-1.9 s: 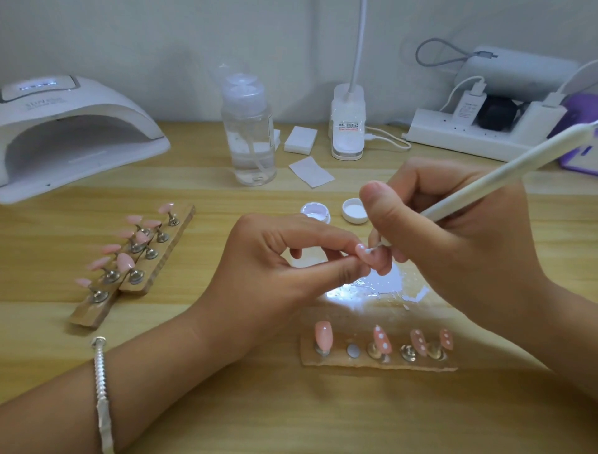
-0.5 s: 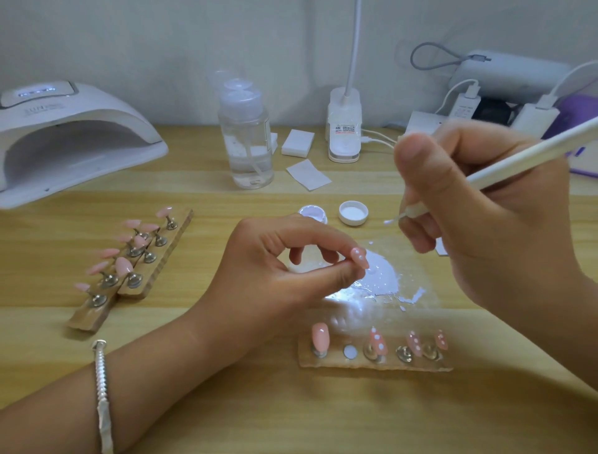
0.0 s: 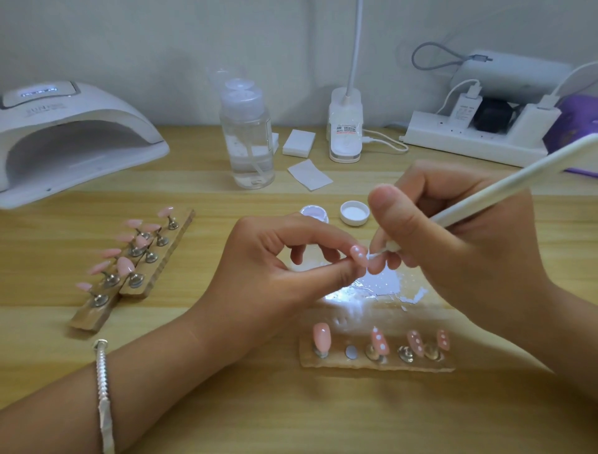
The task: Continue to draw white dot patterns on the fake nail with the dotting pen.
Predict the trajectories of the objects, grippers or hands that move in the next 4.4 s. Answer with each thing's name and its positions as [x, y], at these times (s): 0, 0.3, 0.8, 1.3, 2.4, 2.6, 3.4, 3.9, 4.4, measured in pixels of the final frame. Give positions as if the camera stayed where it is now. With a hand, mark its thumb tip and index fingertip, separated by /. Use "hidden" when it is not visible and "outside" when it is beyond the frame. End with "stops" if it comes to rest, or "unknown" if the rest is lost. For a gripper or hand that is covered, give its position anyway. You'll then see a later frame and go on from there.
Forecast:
white dotting pen: [495, 192] [494, 193] [491, 193] [489, 193] outside [592, 255] [577, 257] [574, 258] [554, 269]
pink fake nail on metal stand: [359, 255] [359, 255] [359, 254] [358, 254] [349, 305] [360, 342] stops
left hand: [367, 267]/[365, 264] [366, 268]/[366, 259] [367, 267]/[367, 259] [365, 268]/[364, 260] [367, 325]/[365, 318] [363, 357]/[373, 362] [386, 374]/[372, 346] [348, 363]/[346, 346] [345, 359]/[339, 361]
right hand: [372, 186]/[392, 237] [366, 196]/[379, 241] [358, 199]/[379, 243] [353, 205]/[374, 243] [493, 191]/[507, 254] [469, 228]/[489, 285] [450, 232]/[483, 288] [444, 233]/[470, 281] [495, 214]/[448, 277]

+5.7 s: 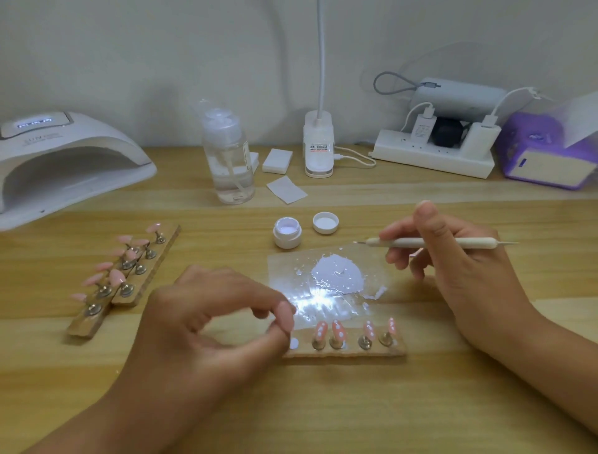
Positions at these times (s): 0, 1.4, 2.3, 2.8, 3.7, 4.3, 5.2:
white dotting pen: [436, 242] [436, 214] [427, 216] [426, 216] [443, 175] [373, 209] [447, 206]
pink fake nail on metal stand: [285, 316] [338, 279] [337, 280] [338, 279] [316, 253] [312, 252] [318, 258]
left hand: [296, 330]/[293, 334] [336, 281]/[349, 278] [335, 283]/[347, 280] [335, 284]/[347, 280] [321, 260]/[327, 263] [316, 254]/[326, 257] [319, 266]/[328, 264]
right hand: [423, 201]/[383, 239] [344, 201]/[364, 245] [341, 203]/[361, 245] [338, 205]/[356, 246] [348, 169]/[381, 214] [317, 227]/[361, 254] [364, 169]/[373, 207]

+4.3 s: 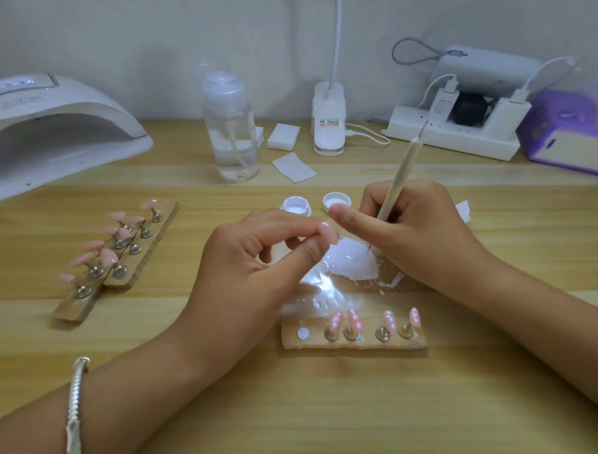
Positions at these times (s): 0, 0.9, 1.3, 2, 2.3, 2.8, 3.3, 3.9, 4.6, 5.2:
white dotting pen: [396, 187] [493, 182] [481, 204] [480, 204] [474, 205] [473, 205] [501, 161] [402, 211] [493, 203] [478, 213]
pink fake nail on metal stand: [328, 233] [334, 241] [342, 246] [346, 250] [346, 251] [345, 251] [344, 249] [337, 244] [341, 247] [344, 248]
left hand: [332, 236]/[343, 239] [334, 249]/[345, 248] [342, 255]/[350, 253] [344, 254]/[359, 251] [344, 254]/[359, 251] [344, 256]/[356, 252] [342, 256]/[351, 256] [340, 249]/[351, 249] [344, 257]/[349, 255] [341, 256]/[352, 253]
right hand: [331, 207]/[379, 238] [394, 137]/[401, 183] [373, 173]/[386, 230] [364, 179]/[372, 236] [363, 182]/[372, 236] [358, 187]/[368, 240] [424, 108]/[425, 179] [340, 205]/[361, 247] [397, 158]/[409, 213] [358, 190]/[375, 239]

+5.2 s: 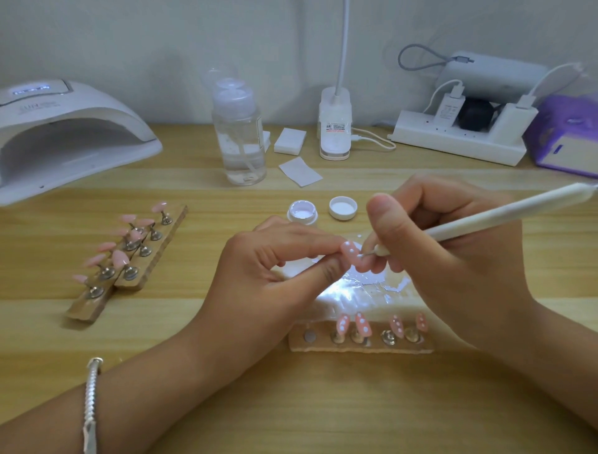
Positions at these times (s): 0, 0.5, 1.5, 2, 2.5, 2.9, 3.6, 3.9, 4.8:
white dotting pen: [486, 220] [483, 219] [516, 179] outside outside [557, 316] [423, 309] [407, 313] [406, 320]
pink fake nail on metal stand: [343, 325] [343, 325] [343, 325] [343, 325] [343, 325] [343, 325] [343, 325] [342, 326] [345, 337]
pink fake nail on metal stand: [351, 252] [352, 252] [345, 247] [331, 230] [319, 326] [315, 329] stops
left hand: [348, 260]/[359, 257] [350, 261]/[365, 255] [351, 254]/[360, 243] [340, 234]/[347, 230] [339, 345]/[328, 333] [329, 346]/[327, 334] [332, 347]/[326, 332] [336, 352]/[339, 327] [349, 341]/[353, 336]
right hand: [367, 195]/[383, 244] [364, 198]/[380, 245] [423, 140]/[429, 192] [539, 36]/[543, 132] [503, 234]/[504, 276] [494, 259]/[446, 251] [354, 356]/[378, 298] [355, 351]/[360, 305] [363, 338]/[362, 305]

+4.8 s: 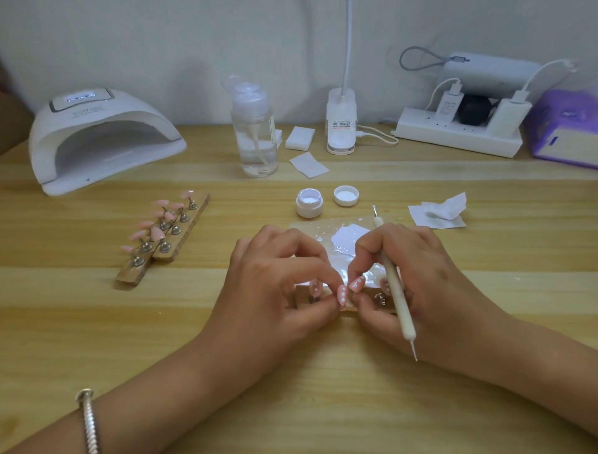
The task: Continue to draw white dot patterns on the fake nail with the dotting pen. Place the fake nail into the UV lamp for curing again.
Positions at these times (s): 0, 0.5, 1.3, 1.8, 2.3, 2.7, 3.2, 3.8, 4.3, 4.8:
white dotting pen: [394, 283] [396, 277] [409, 281] [406, 280] [404, 282] [474, 226] outside outside outside [441, 270]
pink fake nail on metal stand: [342, 295] [337, 284] [337, 283] [337, 284] [337, 284] [337, 283] [450, 244] [589, 196] [586, 212] [584, 225]
pink fake nail on metal stand: [316, 288] [316, 288] [316, 288] [316, 288] [316, 288] [316, 288] [426, 250] [564, 201] [565, 216] [566, 228]
pink fake nail on metal stand: [357, 285] [364, 280] [367, 284] [361, 284] [359, 282] [360, 283] [472, 243] outside outside outside
wooden holder strip with dotted nails: [351, 301] [351, 301] [351, 301] [351, 301] [351, 301] [358, 299] [464, 261] outside [597, 231] [597, 231]
left hand: [345, 299]/[348, 294] [347, 299]/[346, 291] [349, 300]/[348, 292] [347, 299]/[346, 293] [348, 301]/[347, 294] [353, 317]/[343, 278] unknown
right hand: [359, 299]/[357, 270] [356, 302]/[362, 266] [368, 298]/[370, 273] [362, 299]/[364, 274] [358, 298]/[365, 275] [403, 254]/[423, 200] [558, 171]/[558, 181] outside outside/[581, 155] [447, 246]/[416, 242]

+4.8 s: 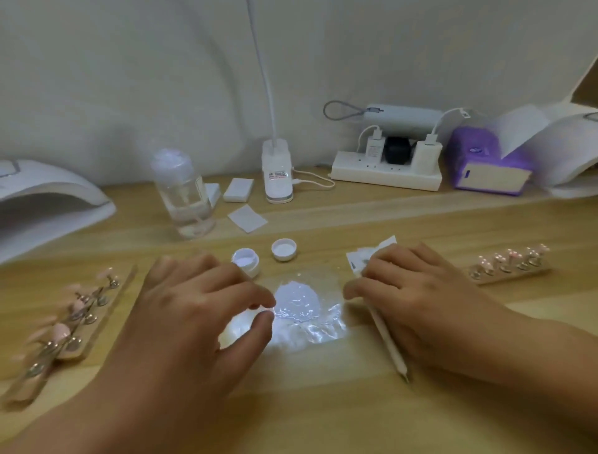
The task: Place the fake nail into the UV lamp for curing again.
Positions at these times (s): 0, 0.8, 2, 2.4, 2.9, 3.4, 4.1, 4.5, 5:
white dotting pen: [379, 323] [350, 329] [321, 338] [324, 339] [355, 319] hidden hidden hidden hidden
pink fake nail on metal stand: [499, 259] [499, 259] [499, 259] [499, 259] [499, 259] [512, 256] [485, 239] [484, 239] [486, 232]
pink fake nail on metal stand: [484, 263] [484, 263] [484, 263] [484, 263] [484, 263] [491, 264] [467, 246] [466, 246] [468, 238]
pink fake nail on metal stand: [514, 256] [514, 256] [514, 256] [514, 256] [514, 256] [528, 253] [498, 236] [498, 237] [500, 230]
wooden holder strip with dotted nails: [509, 271] [509, 271] [509, 271] [509, 271] [509, 271] [522, 265] [499, 245] [497, 246] [498, 239]
left hand: [273, 310]/[273, 309] [364, 378]/[314, 398] [277, 353]/[271, 370] [280, 346]/[272, 368] [372, 338]/[331, 328] [503, 284]/[470, 255] [487, 242]/[463, 234] [481, 245]/[459, 237] [477, 235]/[459, 231]
right hand: [380, 299]/[354, 294] [351, 291]/[344, 283] [370, 289]/[370, 293] [371, 288]/[370, 292] [492, 136]/[498, 150] outside [595, 183]/[597, 187] [586, 184]/outside [584, 181]/[591, 188]

